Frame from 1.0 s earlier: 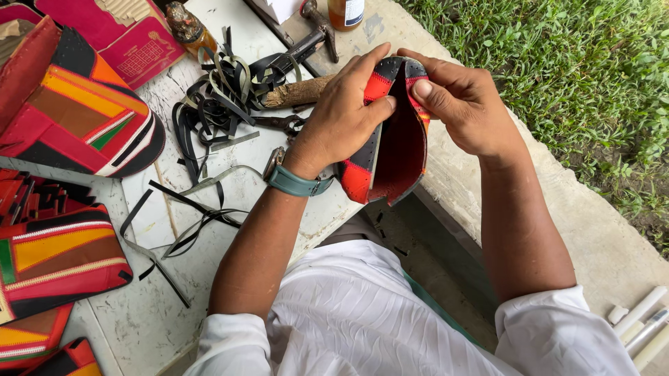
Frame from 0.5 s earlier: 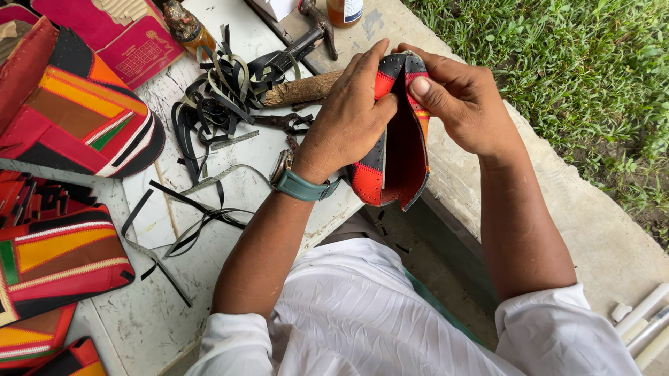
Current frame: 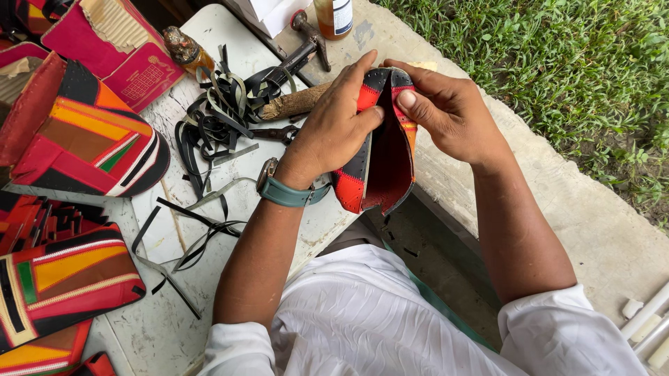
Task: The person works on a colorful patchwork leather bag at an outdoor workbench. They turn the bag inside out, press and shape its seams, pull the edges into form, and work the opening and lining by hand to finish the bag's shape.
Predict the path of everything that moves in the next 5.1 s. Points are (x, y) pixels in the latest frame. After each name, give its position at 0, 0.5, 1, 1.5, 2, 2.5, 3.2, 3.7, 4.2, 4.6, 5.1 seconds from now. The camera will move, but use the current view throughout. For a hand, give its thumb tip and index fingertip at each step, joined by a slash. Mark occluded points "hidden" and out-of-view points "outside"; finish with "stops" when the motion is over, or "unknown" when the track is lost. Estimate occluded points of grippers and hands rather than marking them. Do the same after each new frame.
red, black and orange patchwork leather bag: (378, 141) (379, 139) (377, 137) (379, 141) (382, 144) (385, 149) (375, 150) (354, 151) (344, 153) (322, 151) (320, 150)
left hand: (381, 110)/(370, 48) (382, 109)/(370, 45) (384, 109)/(375, 43) (378, 90)/(377, 42) (379, 90)/(374, 46) (389, 153)/(360, 58) (379, 151)/(347, 84) (359, 141)/(348, 88) (346, 131)/(337, 97) (310, 123)/(300, 119) (319, 147)/(319, 108)
right hand: (403, 97)/(391, 66) (400, 92)/(390, 62) (401, 90)/(391, 59) (400, 90)/(392, 60) (396, 95)/(396, 59) (430, 86)/(424, 38) (393, 139)/(412, 105) (372, 137)/(380, 109) (361, 129)/(369, 109) (343, 105)/(332, 82) (347, 102)/(339, 77)

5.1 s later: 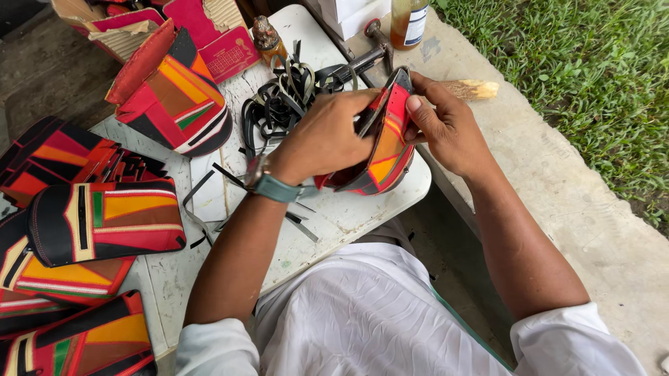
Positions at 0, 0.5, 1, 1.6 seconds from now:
red, black and orange patchwork leather bag: (376, 138) (386, 140) (400, 146) (402, 151)
left hand: (380, 132)/(386, 99) (394, 117)/(400, 77) (405, 127)/(408, 85) (415, 123)/(422, 121)
right hand: (411, 99)/(405, 78) (420, 110)/(417, 82) (430, 120)/(425, 97) (431, 129)/(427, 104)

